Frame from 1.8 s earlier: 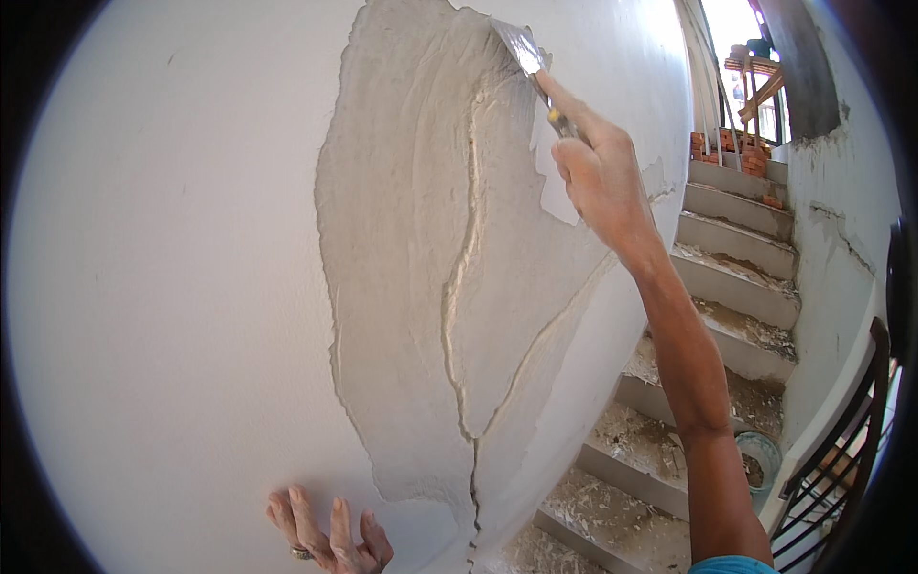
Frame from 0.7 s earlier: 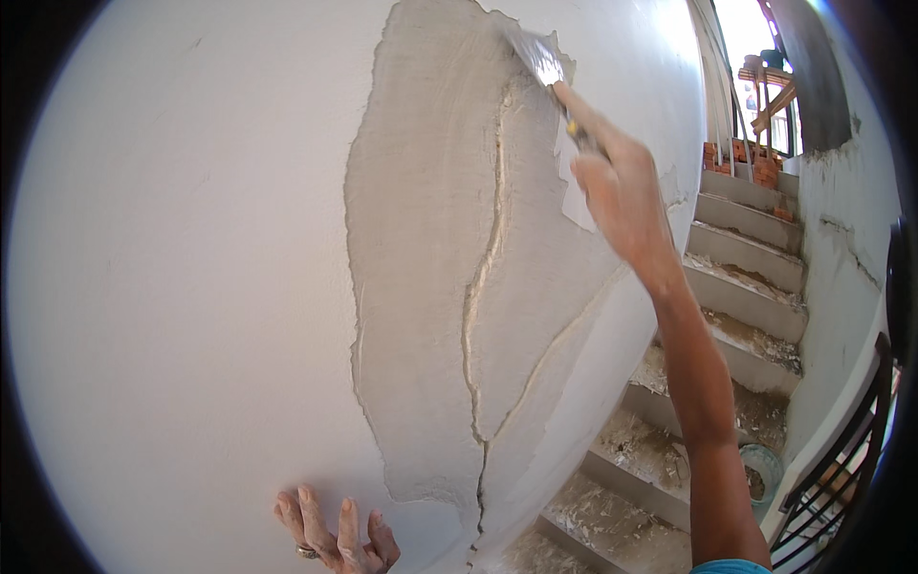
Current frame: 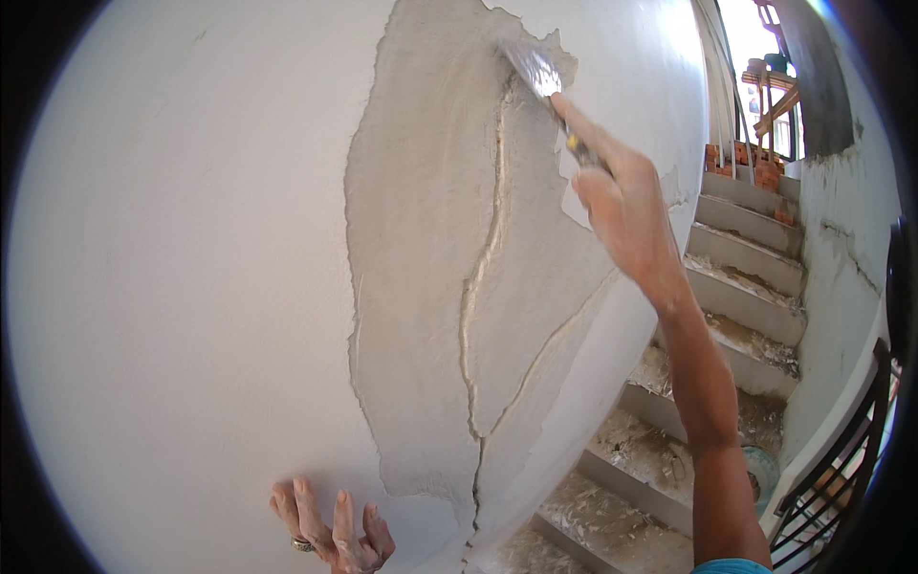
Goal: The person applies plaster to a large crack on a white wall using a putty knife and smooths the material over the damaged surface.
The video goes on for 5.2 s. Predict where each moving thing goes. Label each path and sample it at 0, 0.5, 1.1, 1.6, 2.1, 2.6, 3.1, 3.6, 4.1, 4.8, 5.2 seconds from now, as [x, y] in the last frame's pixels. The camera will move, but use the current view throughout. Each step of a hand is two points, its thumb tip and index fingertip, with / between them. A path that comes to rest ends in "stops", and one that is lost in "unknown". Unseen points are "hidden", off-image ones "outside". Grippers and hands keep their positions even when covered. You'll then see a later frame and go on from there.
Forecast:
metal putty knife with black and yellow handle: [551, 100] [552, 93] [548, 81] [547, 90] [552, 98] [566, 71] [563, 78] [571, 103] [578, 81] [576, 88] [576, 98]
right hand: [591, 176]/[563, 106] [591, 168]/[564, 100] [585, 154]/[562, 85] [591, 172]/[561, 103] [585, 177]/[564, 110] [600, 145]/[575, 88] [597, 150]/[573, 82] [593, 172]/[580, 103] [602, 150]/[587, 93] [604, 157]/[588, 96] [602, 166]/[587, 103]

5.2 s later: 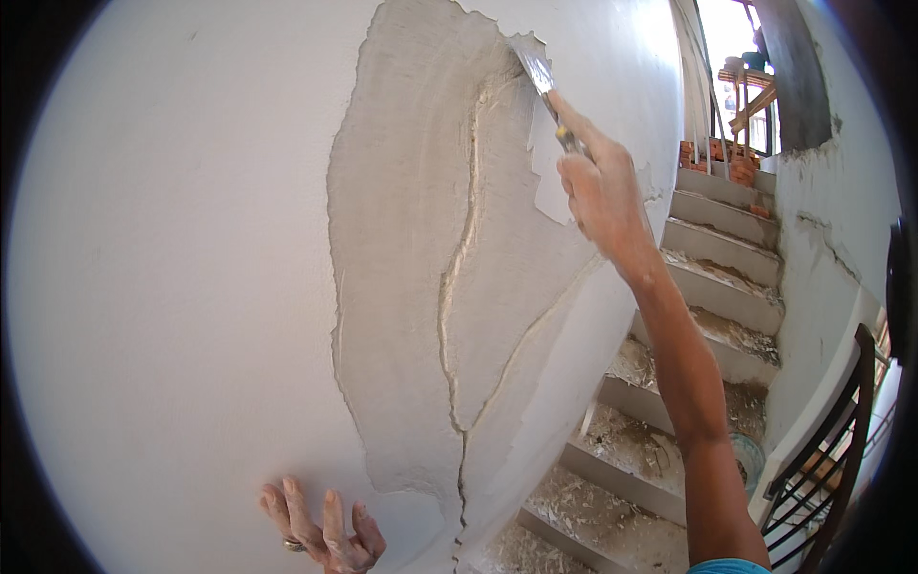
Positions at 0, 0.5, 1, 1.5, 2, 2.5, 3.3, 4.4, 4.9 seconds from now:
metal putty knife with black and yellow handle: [548, 96] [554, 92] [550, 88] [560, 102] [552, 104] [551, 93] [564, 130] [484, 73] [474, 56]
right hand: [572, 161]/[559, 101] [575, 156]/[561, 102] [570, 147]/[560, 92] [573, 174]/[564, 116] [569, 168]/[560, 108] [570, 156]/[557, 103] [582, 192]/[573, 130] [523, 151]/[498, 81] [514, 141]/[490, 71]

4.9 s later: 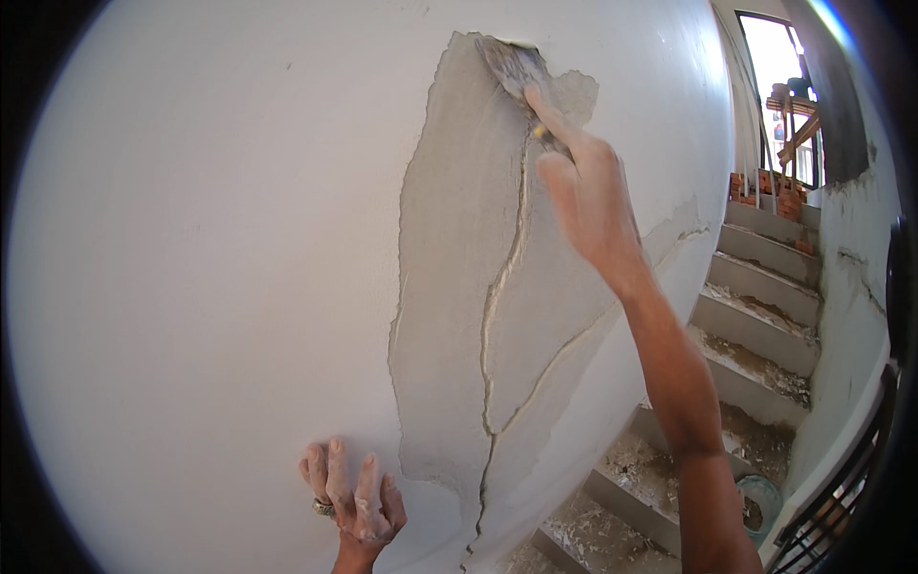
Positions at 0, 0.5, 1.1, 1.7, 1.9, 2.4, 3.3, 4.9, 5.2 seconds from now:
metal putty knife with black and yellow handle: [526, 95] [517, 88] [524, 81] [563, 111] [558, 137] [555, 123] [551, 119] [565, 108] [563, 105]
left hand: [380, 478]/[372, 456] [379, 480]/[375, 460] [379, 480]/[375, 460] [334, 489]/[319, 465] [333, 489]/[320, 465] [341, 490]/[323, 467] [334, 485]/[318, 461] unknown
right hand: [559, 173]/[540, 108] [560, 161]/[534, 95] [549, 158]/[533, 91] [573, 179]/[562, 118] [580, 206]/[569, 144] [588, 191]/[568, 127] [581, 174]/[565, 110] [590, 174]/[575, 118] [588, 165]/[575, 110]

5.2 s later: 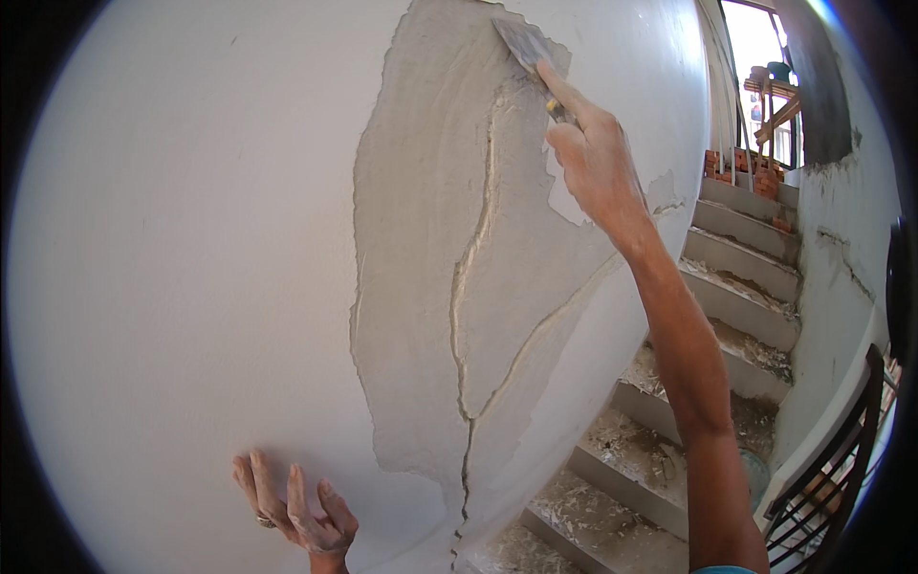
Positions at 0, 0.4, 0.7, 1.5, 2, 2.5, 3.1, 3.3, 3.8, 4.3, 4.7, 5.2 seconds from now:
metal putty knife with black and yellow handle: [536, 73] [552, 60] [554, 83] [565, 62] [563, 94] [575, 82] [573, 93] [580, 67] [565, 78] [559, 63] [561, 77] [537, 45]
right hand: [564, 135]/[549, 79] [572, 128]/[553, 78] [572, 149]/[562, 92] [582, 122]/[570, 77] [586, 142]/[575, 88] [592, 138]/[583, 89] [593, 138]/[581, 88] [599, 121]/[587, 78] [586, 132]/[573, 83] [581, 122]/[569, 66] [592, 127]/[569, 69] [568, 102]/[548, 42]

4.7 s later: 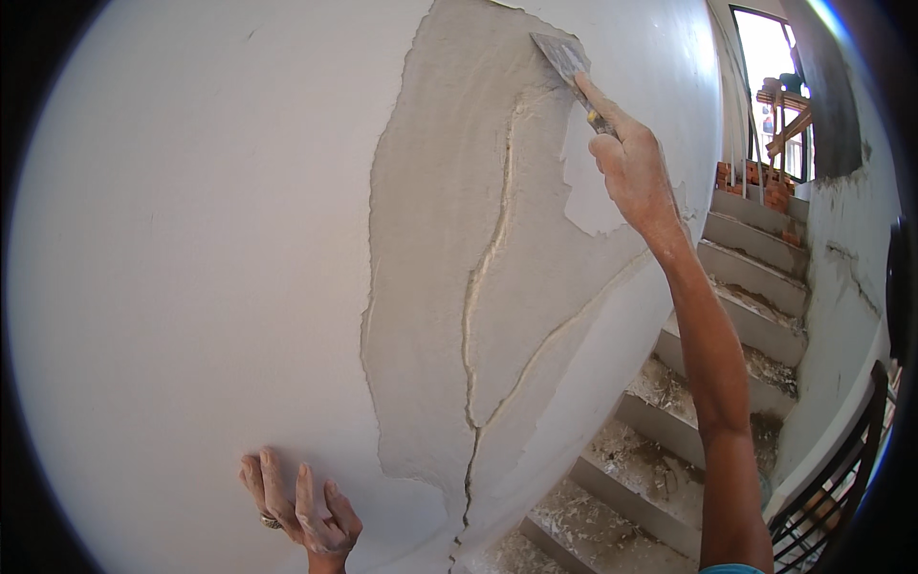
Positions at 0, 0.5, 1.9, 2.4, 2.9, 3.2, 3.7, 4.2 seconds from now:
metal putty knife with black and yellow handle: [577, 86] [553, 54] [556, 87] [573, 468] hidden hidden hidden [609, 517]
left hand: [318, 487]/[299, 462] [315, 488]/[295, 462] [321, 481]/[305, 458] [373, 221]/[387, 116] [476, 7]/outside [552, 75]/[547, 22] [560, 113]/[557, 56] [492, 41]/outside
right hand: [606, 137]/[585, 79] [583, 112]/[564, 50] [589, 151]/[564, 87] [575, 490]/[572, 477] [565, 559]/[560, 547] [563, 555]/[558, 543] [561, 552]/[557, 540] [594, 525]/[591, 509]

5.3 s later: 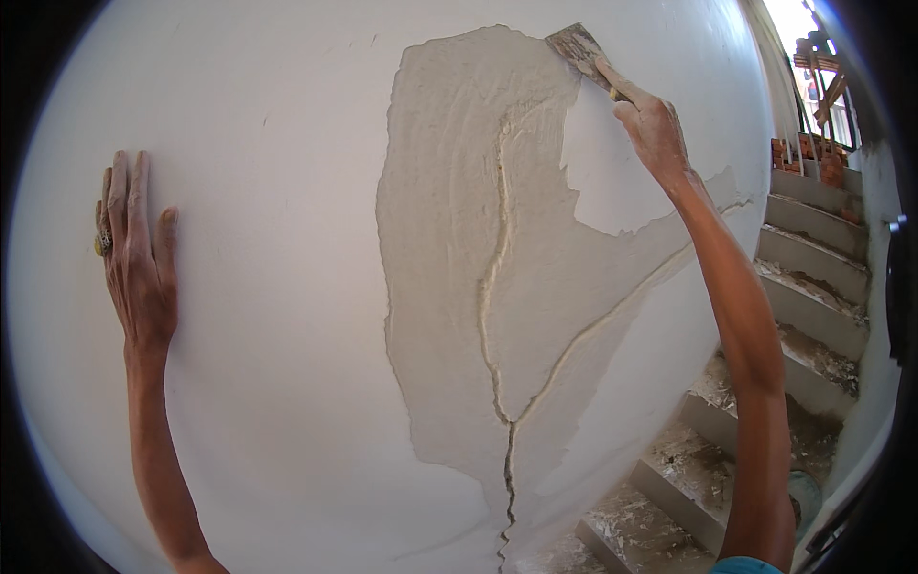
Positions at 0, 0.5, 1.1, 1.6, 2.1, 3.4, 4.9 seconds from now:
metal putty knife with black and yellow handle: [597, 69] [607, 69] [567, 39] [575, 44] [561, 39] [523, 45] [470, 97]
right hand: [627, 107]/[606, 65] [634, 98]/[609, 57] [612, 72]/[575, 37] [617, 75]/[581, 38] [600, 71]/[562, 31] [574, 67]/[533, 36] [529, 121]/[481, 92]

